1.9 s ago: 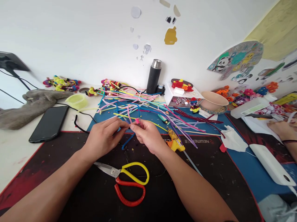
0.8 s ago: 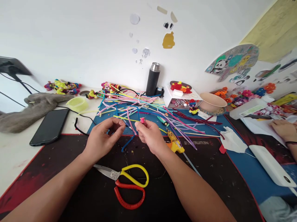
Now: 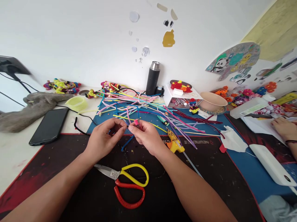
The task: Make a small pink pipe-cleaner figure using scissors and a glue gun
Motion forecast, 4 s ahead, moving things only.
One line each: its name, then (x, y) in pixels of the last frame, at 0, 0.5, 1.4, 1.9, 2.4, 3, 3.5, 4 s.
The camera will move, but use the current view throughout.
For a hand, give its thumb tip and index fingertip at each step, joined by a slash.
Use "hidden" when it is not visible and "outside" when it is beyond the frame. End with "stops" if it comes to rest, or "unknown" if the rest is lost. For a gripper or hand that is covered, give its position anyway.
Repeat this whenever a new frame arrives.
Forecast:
right hand: (126, 126)/(130, 129) (127, 126)/(132, 128) (128, 122)/(134, 128) (125, 125)/(130, 136) (122, 129)/(134, 140) (121, 134)/(132, 142) stops

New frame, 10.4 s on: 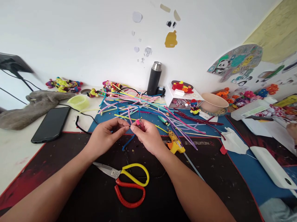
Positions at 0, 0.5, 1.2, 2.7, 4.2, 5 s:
left hand: (131, 126)/(128, 127) (132, 125)/(126, 127) (134, 126)/(128, 130) (132, 139)/(135, 140) (129, 121)/(122, 123) (130, 123)/(126, 126)

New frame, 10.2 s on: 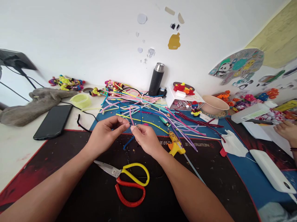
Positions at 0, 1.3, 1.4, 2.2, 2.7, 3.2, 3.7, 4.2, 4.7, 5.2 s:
small pink lighter: (138, 126) (140, 123) (141, 122) (142, 122) (142, 122) (140, 123) (141, 123) (143, 131) (145, 137) (145, 139)

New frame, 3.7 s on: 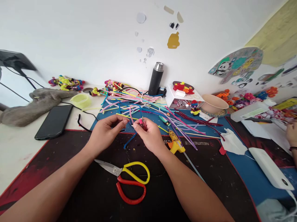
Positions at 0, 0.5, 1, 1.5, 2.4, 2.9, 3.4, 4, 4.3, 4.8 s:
small pink lighter: (141, 123) (143, 130) (145, 136) (145, 138) (150, 135) (150, 130) (147, 123) (138, 121) (139, 122) (142, 122)
left hand: (131, 120)/(128, 123) (129, 121)/(128, 124) (130, 124)/(131, 126) (131, 127)/(132, 128) (135, 135)/(135, 139) (137, 144)/(137, 147) (131, 128)/(130, 130) (126, 122)/(126, 124) (128, 123)/(127, 125) (130, 124)/(129, 126)
right hand: (133, 123)/(135, 127) (137, 131)/(141, 135) (142, 138)/(146, 141) (141, 140)/(144, 141) (144, 136)/(145, 138) (145, 131)/(145, 134) (138, 122)/(138, 126) (129, 121)/(131, 124) (132, 123)/(133, 127) (134, 123)/(136, 127)

